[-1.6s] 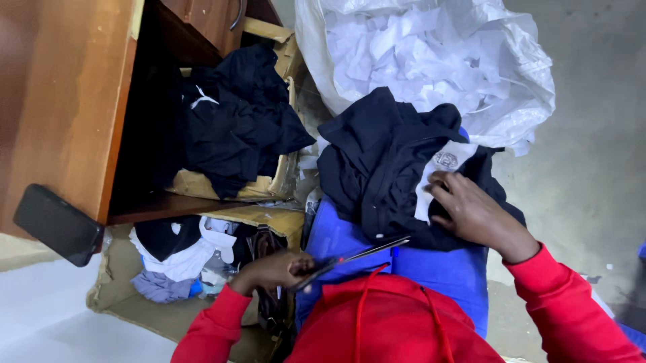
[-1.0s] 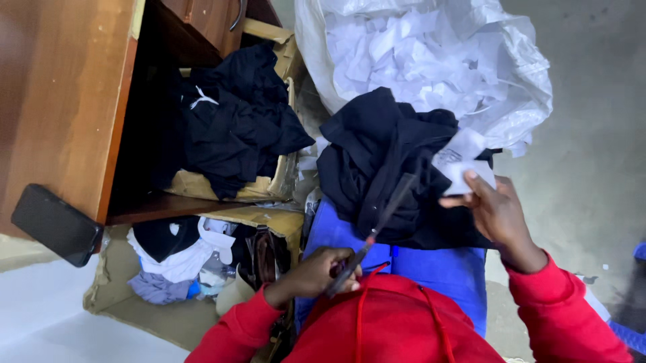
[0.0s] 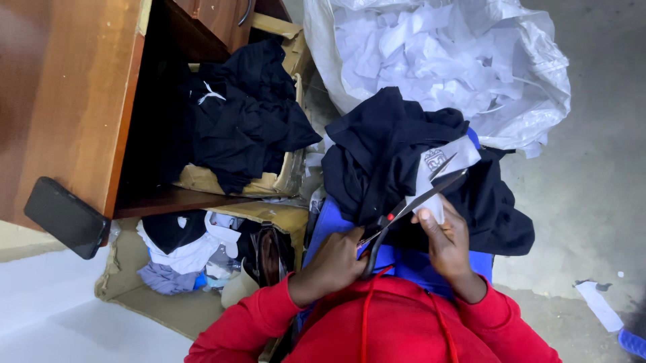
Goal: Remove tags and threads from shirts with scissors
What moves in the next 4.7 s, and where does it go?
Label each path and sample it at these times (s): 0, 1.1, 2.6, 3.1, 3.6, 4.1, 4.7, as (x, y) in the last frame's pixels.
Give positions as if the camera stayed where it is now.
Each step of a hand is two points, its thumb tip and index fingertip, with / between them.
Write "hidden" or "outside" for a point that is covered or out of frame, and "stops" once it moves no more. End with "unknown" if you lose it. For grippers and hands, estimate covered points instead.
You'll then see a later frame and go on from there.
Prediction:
large black-handled scissors: (391, 218) (381, 174) (434, 166) (403, 217) (365, 238) (374, 230) (388, 225)
black shirt with white backing: (404, 171) (418, 171) (414, 166) (420, 174) (421, 172) (422, 172) (413, 169)
white backing scraps: (431, 205) (410, 209) (461, 184) (507, 200) (481, 203) (458, 211) (426, 226)
left hand: (371, 254)/(368, 240) (381, 224)/(366, 230) (430, 211)/(427, 193) (376, 246)/(374, 229) (334, 271)/(331, 262) (347, 264)/(340, 250) (357, 253)/(345, 247)
right hand: (422, 211)/(414, 222) (408, 214)/(401, 204) (467, 142)/(445, 176) (502, 187)/(488, 191) (478, 198)/(468, 195) (453, 214)/(445, 212) (417, 231)/(414, 223)

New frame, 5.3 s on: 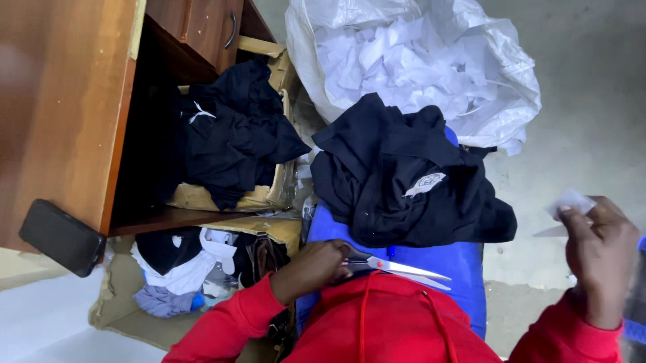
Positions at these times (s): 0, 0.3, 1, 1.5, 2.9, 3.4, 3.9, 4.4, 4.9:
large black-handled scissors: (378, 264) (392, 270) (390, 261) stops
black shirt with white backing: (404, 176) (404, 176) (404, 181) (166, 85) (245, 126) stops
black shirt with school logo: hidden hidden hidden (374, 174) (386, 158) (415, 171) (386, 196) (378, 59) (383, 162)
pink thread snips: hidden hidden hidden hidden (343, 138) (376, 154) (302, 160) (213, 148) (391, 164)
white backing scraps: (571, 206) (452, 210) (497, 209) (479, 193) hidden hidden hidden hidden hidden
left hand: (346, 271)/(348, 257) (370, 265)/(363, 266) (388, 162)/(391, 155) (42, 81)/(8, 78) (370, 143)/(364, 149) (403, 180)/(386, 144) (337, 159)/(315, 132) (249, 109)/(235, 109) (406, 168)/(402, 178)
right hand: (558, 208)/(561, 224) (450, 208)/(451, 220) (491, 207)/(493, 218) (476, 189)/(476, 202) (413, 206)/(399, 168) (420, 187)/(443, 196) (430, 210)/(439, 205) (541, 0)/outside (422, 218)/(409, 154)

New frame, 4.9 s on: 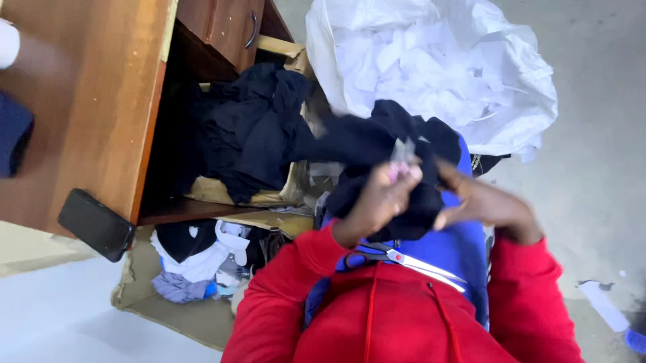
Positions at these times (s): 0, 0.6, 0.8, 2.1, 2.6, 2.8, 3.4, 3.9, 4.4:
black shirt with school logo: (394, 161) (410, 165) (394, 152) (424, 180) (428, 183) (422, 180) (428, 181) (423, 180) (420, 179)
pink thread snips: (402, 163) hidden hidden (440, 244) (428, 244) (406, 223) (400, 222) (416, 212) (422, 212)
left hand: (416, 168)/(412, 177) (402, 185)/(402, 170) (384, 170)/(380, 165) (439, 244)/(450, 234) (430, 245)/(430, 246) (433, 236)/(428, 225) (421, 230)/(418, 236) (428, 222)/(419, 203) (438, 217)/(432, 231)
right hand: (429, 217)/(420, 155) (450, 178)/(454, 165) (457, 195)/(454, 193) (434, 203)/(429, 193) (443, 211)/(443, 203) (440, 212)/(441, 203) (439, 212)/(446, 198) (450, 221)/(455, 207) (455, 219)/(445, 209)

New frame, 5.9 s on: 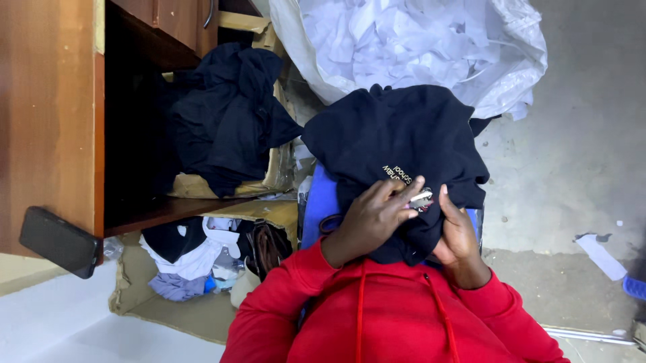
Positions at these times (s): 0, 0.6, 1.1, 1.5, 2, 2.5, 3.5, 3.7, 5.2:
black shirt with school logo: (402, 156) (401, 157) (396, 157) (398, 159) (398, 156) (399, 156) (395, 155) (395, 157) (382, 163)
pink thread snips: (418, 202) (419, 200) (410, 196) (386, 173) (413, 199) (401, 185) (412, 193) (414, 192) (388, 270)
left hand: (418, 213)/(424, 180) (420, 210)/(428, 186) (424, 202)/(427, 186) (404, 184)/(405, 181) (421, 195)/(425, 185) (412, 185)/(412, 181) (414, 199)/(416, 184) (416, 199)/(417, 185) (388, 261)/(400, 256)
right hand: (438, 192)/(431, 179) (439, 195)/(433, 182) (436, 193)/(436, 178) (435, 194)/(442, 182) (445, 202)/(460, 243) (425, 201)/(432, 182) (433, 181)/(430, 181) (436, 179)/(433, 179) (427, 164)/(422, 105)

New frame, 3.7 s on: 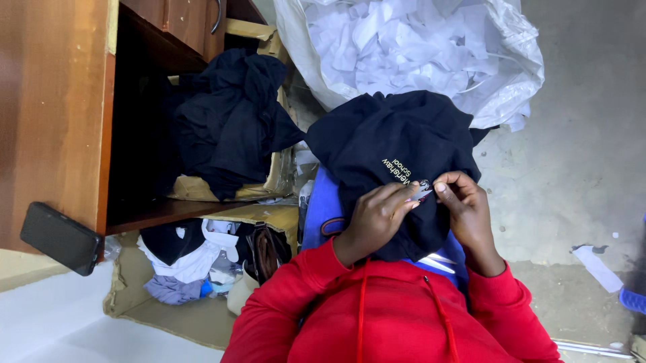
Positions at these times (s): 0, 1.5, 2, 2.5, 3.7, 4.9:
black shirt with school logo: (399, 161) (388, 165) (397, 189) (411, 197) (400, 186) (399, 185)
pink thread snips: (418, 196) (393, 269) (367, 161) (345, 177) (370, 207) (400, 231)
left hand: (419, 203)/(420, 189) (394, 260)/(405, 256) (392, 177)/(385, 148) (384, 175)/(371, 180) (376, 216)/(371, 174) (402, 241)/(410, 220)
right hand: (439, 184)/(435, 184) (432, 167)/(428, 110) (439, 179)/(412, 145) (471, 227)/(459, 204) (433, 210)/(425, 198) (430, 203)/(423, 196)

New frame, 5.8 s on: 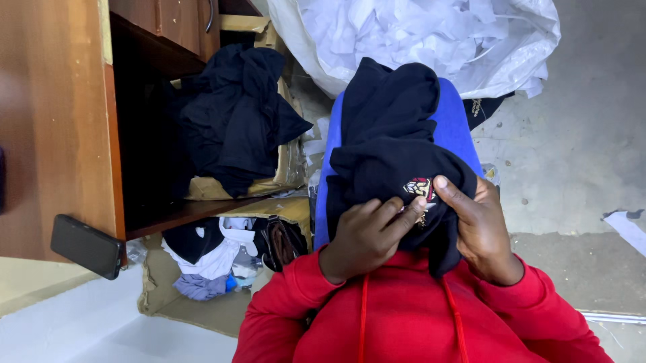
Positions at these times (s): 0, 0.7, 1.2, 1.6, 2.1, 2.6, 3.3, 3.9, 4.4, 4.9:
pink thread snips: (416, 208) (401, 205) (396, 202) (401, 207) (392, 207) (395, 205) (402, 207) (400, 209) (397, 211) (395, 212)
left hand: (410, 219)/(426, 202) (410, 214)/(417, 198) (402, 216)/(416, 198) (414, 218)/(420, 197) (412, 218)/(416, 197) stops
right hand: (436, 176)/(430, 170) (435, 177)/(429, 171) (436, 175)/(432, 169) (439, 179)/(435, 173) (436, 177)/(432, 172) (436, 176)/(432, 172) (435, 180)/(434, 175) (434, 182)/(434, 177) (436, 183)/(435, 180) (436, 182)/(437, 182)

